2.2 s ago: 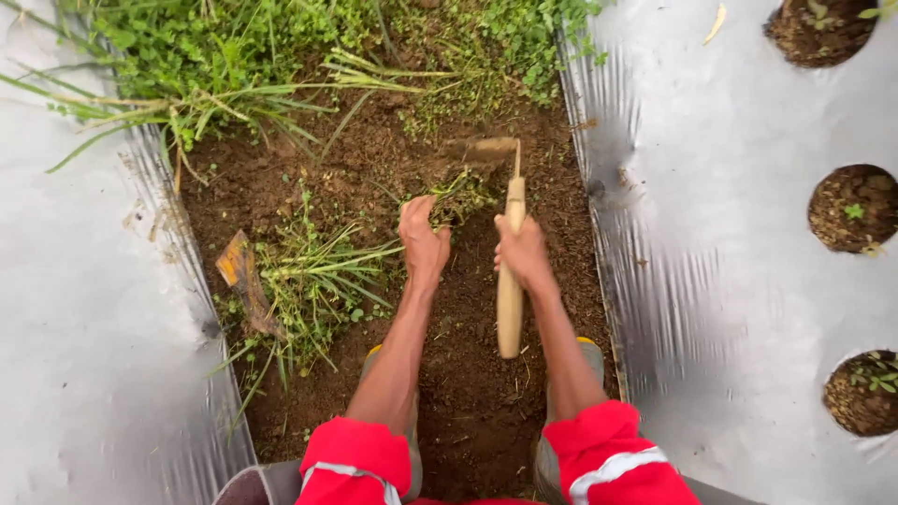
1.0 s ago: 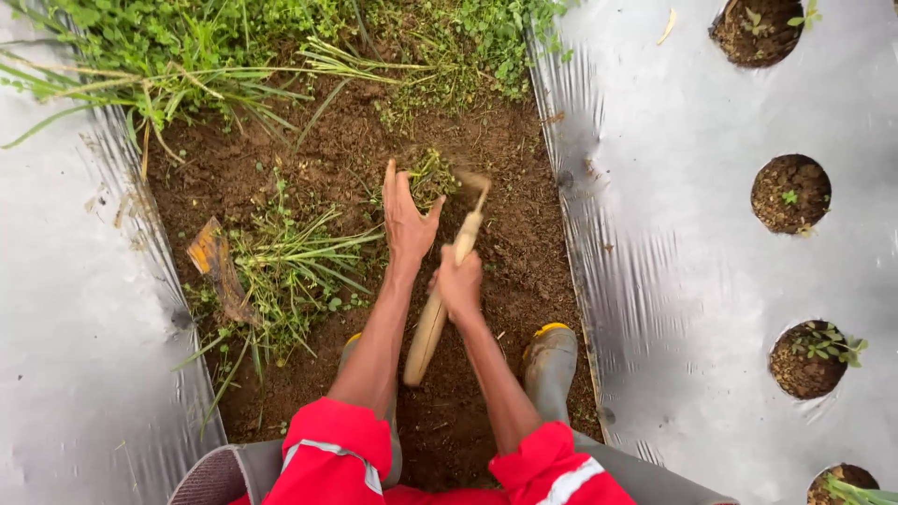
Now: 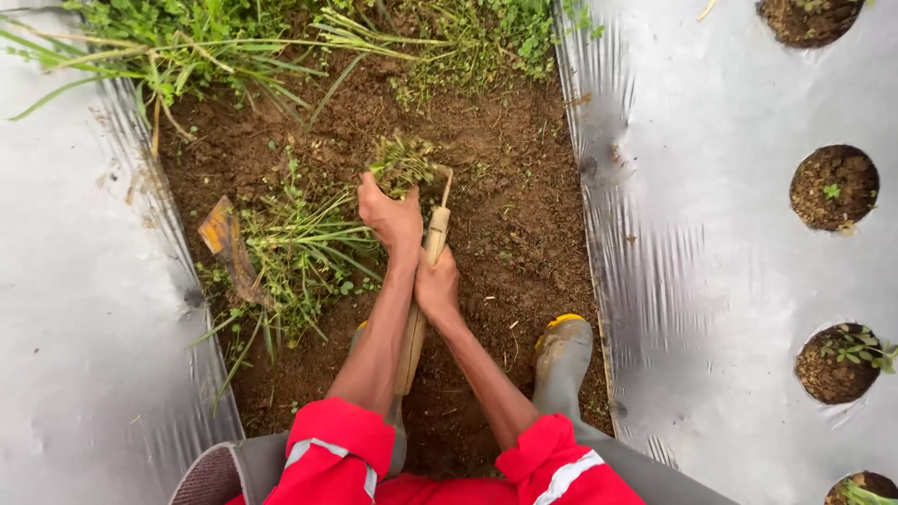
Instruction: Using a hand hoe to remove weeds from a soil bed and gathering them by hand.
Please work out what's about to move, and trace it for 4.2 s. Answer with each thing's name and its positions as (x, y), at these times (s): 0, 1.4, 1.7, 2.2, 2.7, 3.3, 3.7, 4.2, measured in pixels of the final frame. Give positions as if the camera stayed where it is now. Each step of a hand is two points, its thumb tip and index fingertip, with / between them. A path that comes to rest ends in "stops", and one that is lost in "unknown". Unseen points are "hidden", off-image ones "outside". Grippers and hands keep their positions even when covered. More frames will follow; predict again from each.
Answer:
hand hoe with wooden handle: (429, 260) (361, 203) (345, 200) (373, 238) (430, 204) (406, 192) (452, 176) (529, 143)
pile of pulled weeds and grass: (292, 260) (292, 260) (288, 247) (288, 225) (342, 164) (332, 194) stops
left hand: (412, 189)/(374, 175) (300, 274)/(271, 283) (305, 278)/(264, 326) (307, 253)/(283, 288) (371, 184)/(341, 207) (345, 214)/(298, 248) (383, 135)/(360, 113) (444, 119)/(437, 106)
right hand: (417, 251)/(422, 256) (343, 198)/(351, 199) (331, 202)/(340, 200) (353, 243)/(364, 237) (408, 204)/(413, 206) (398, 204)/(403, 194) (427, 178)/(446, 177) (512, 142)/(525, 156)

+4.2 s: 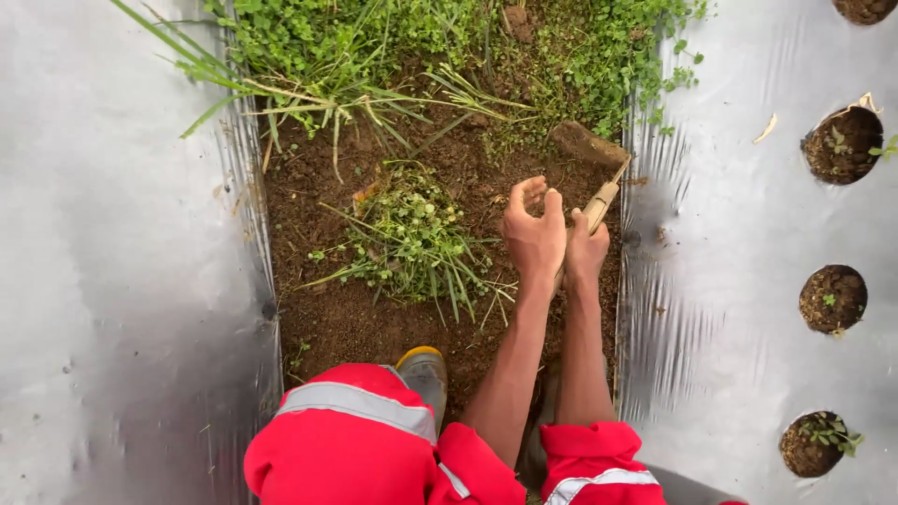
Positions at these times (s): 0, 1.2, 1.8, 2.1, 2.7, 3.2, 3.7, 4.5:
hand hoe with wooden handle: (592, 215) (577, 204) (589, 189) (586, 179) (583, 174) (645, 143) (592, 154) (606, 151)
left hand: (553, 200)/(544, 185) (551, 135)/(556, 95) (535, 143)/(531, 151) (536, 138)/(531, 147) (536, 111)/(517, 125) (537, 112)/(527, 127) (530, 123)/(517, 131) (532, 123)/(514, 137)
right hand: (579, 212)/(583, 224) (578, 189)/(575, 194) (586, 177)/(588, 185) (584, 165)/(583, 176) (581, 161)/(577, 173) (627, 133)/(619, 148) (583, 148)/(586, 160) (594, 137)/(594, 140)

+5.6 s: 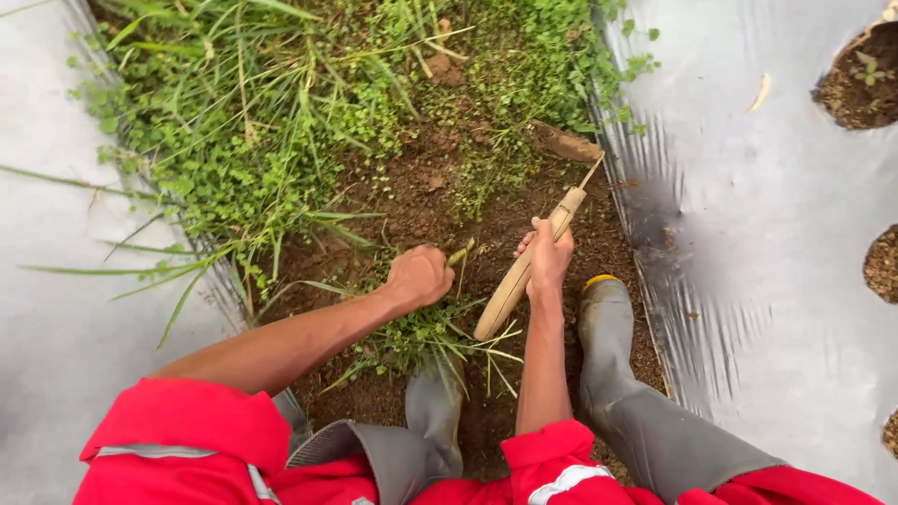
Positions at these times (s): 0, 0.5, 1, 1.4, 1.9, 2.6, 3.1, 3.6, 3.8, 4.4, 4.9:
hand hoe with wooden handle: (551, 227) (560, 237) (563, 178) (535, 235) (601, 187) (537, 227) (540, 220) (552, 226) (577, 212) (533, 228) (522, 237)
left hand: (451, 270)/(434, 287) (501, 203)/(500, 178) (482, 186)/(491, 171) (489, 168)/(509, 129) (485, 173)/(494, 165) (483, 173)/(485, 179) (481, 176)/(485, 178) (477, 176)/(482, 173) (477, 178)/(482, 181) stops
right hand: (536, 220)/(539, 225) (552, 224)/(544, 238) (557, 165)/(546, 180) (529, 222)/(520, 235) (591, 176)/(574, 185) (536, 206)/(525, 225) (538, 197)/(528, 217) (549, 210)/(537, 223) (580, 192)/(563, 199) (530, 208)/(520, 224) (519, 218)/(510, 234)

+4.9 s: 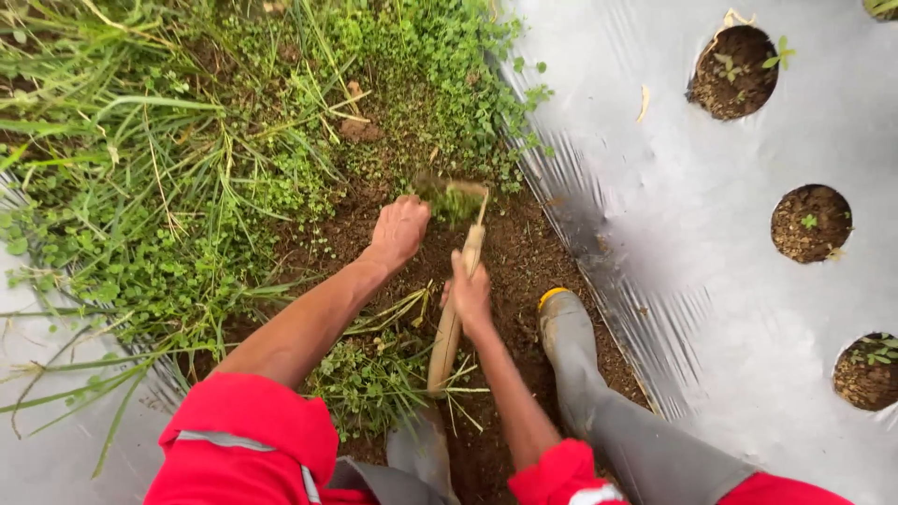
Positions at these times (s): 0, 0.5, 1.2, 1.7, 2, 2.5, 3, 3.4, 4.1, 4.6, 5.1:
hand hoe with wooden handle: (464, 269) (520, 245) (527, 268) (508, 265) (472, 276) (460, 278) (490, 244) (494, 243) (453, 284) (507, 270) (481, 293)
left hand: (417, 221)/(416, 224) (414, 223)/(413, 227) (437, 223)/(446, 214) (426, 223)/(428, 219) (420, 234)/(423, 212) (409, 226)/(415, 224) (407, 227)/(410, 230) (404, 231)/(408, 234) (411, 235)/(415, 229) (443, 264)/(459, 216) (427, 229)/(429, 231)
right hand: (457, 252)/(454, 269) (517, 230)/(504, 241) (520, 255)/(508, 268) (499, 251)/(489, 258) (462, 268)/(456, 282) (450, 268)/(445, 283) (479, 229)/(469, 242) (479, 230)/(473, 245) (440, 270)/(441, 283) (497, 254)/(491, 268) (470, 279)/(469, 290)

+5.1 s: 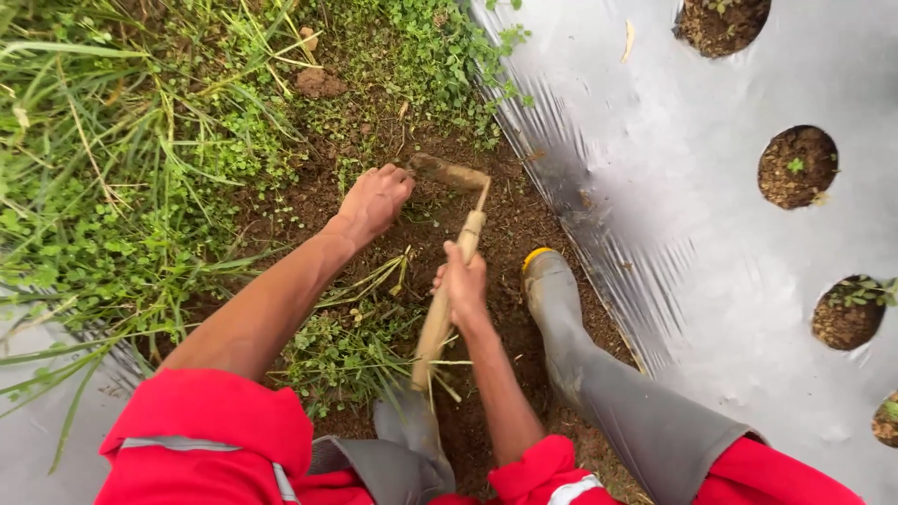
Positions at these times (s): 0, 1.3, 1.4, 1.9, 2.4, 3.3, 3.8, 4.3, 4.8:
hand hoe with wooden handle: (460, 257) (460, 260) (466, 251) (440, 271) (430, 252) (470, 228) (422, 229) (437, 255) (438, 247)
left hand: (401, 192)/(403, 195) (375, 203)/(380, 203) (375, 207)/(380, 207) (378, 209)/(374, 191) (378, 223)/(368, 207) (376, 211)/(369, 186) (372, 227)/(372, 218) (372, 234)/(372, 228) (391, 213)/(385, 189)
right hand: (448, 242)/(448, 255) (447, 248)/(446, 259) (452, 242)/(450, 253) (427, 264)/(428, 275) (412, 246)/(416, 253) (455, 220)/(456, 228) (401, 217)/(409, 230) (414, 242)/(423, 256) (417, 230)/(429, 241)

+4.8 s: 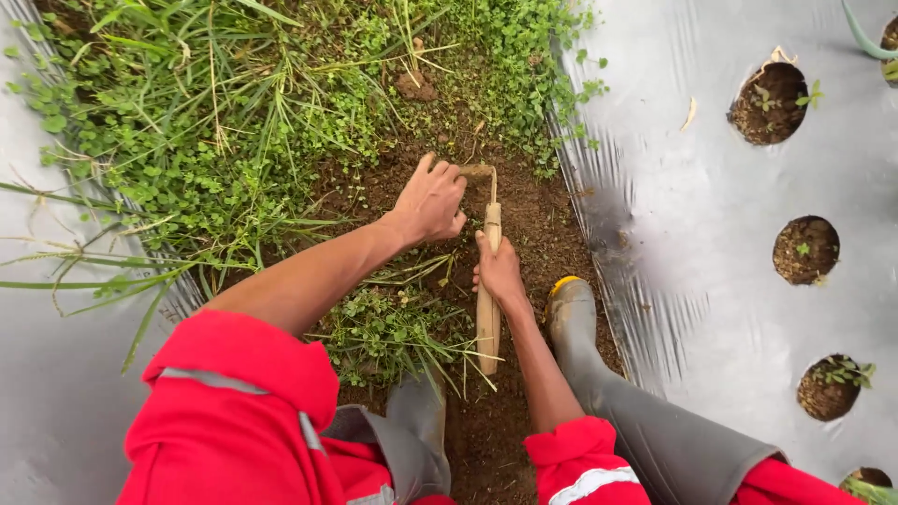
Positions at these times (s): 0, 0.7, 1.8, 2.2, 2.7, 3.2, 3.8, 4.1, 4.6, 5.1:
hand hoe with wooden handle: (491, 252) (493, 245) (487, 245) (486, 257) (484, 317) (520, 241) (490, 317) (508, 315) (498, 305) (505, 317)
left hand: (456, 213)/(453, 191) (447, 228)/(454, 223) (445, 221)/(443, 212) (454, 221)/(449, 211) (457, 244)/(455, 245) (447, 275)/(450, 282) (440, 220)/(426, 197) (443, 244)/(431, 229) (430, 260)/(429, 269) (457, 259)/(430, 233)
right hand: (479, 233)/(482, 246) (485, 229)/(485, 241) (486, 236)/(489, 237) (470, 251)/(480, 251) (468, 302)/(472, 310) (510, 229)/(506, 233) (479, 312)/(480, 313) (497, 308)/(496, 314) (486, 296)/(489, 304) (495, 305)/(496, 313)

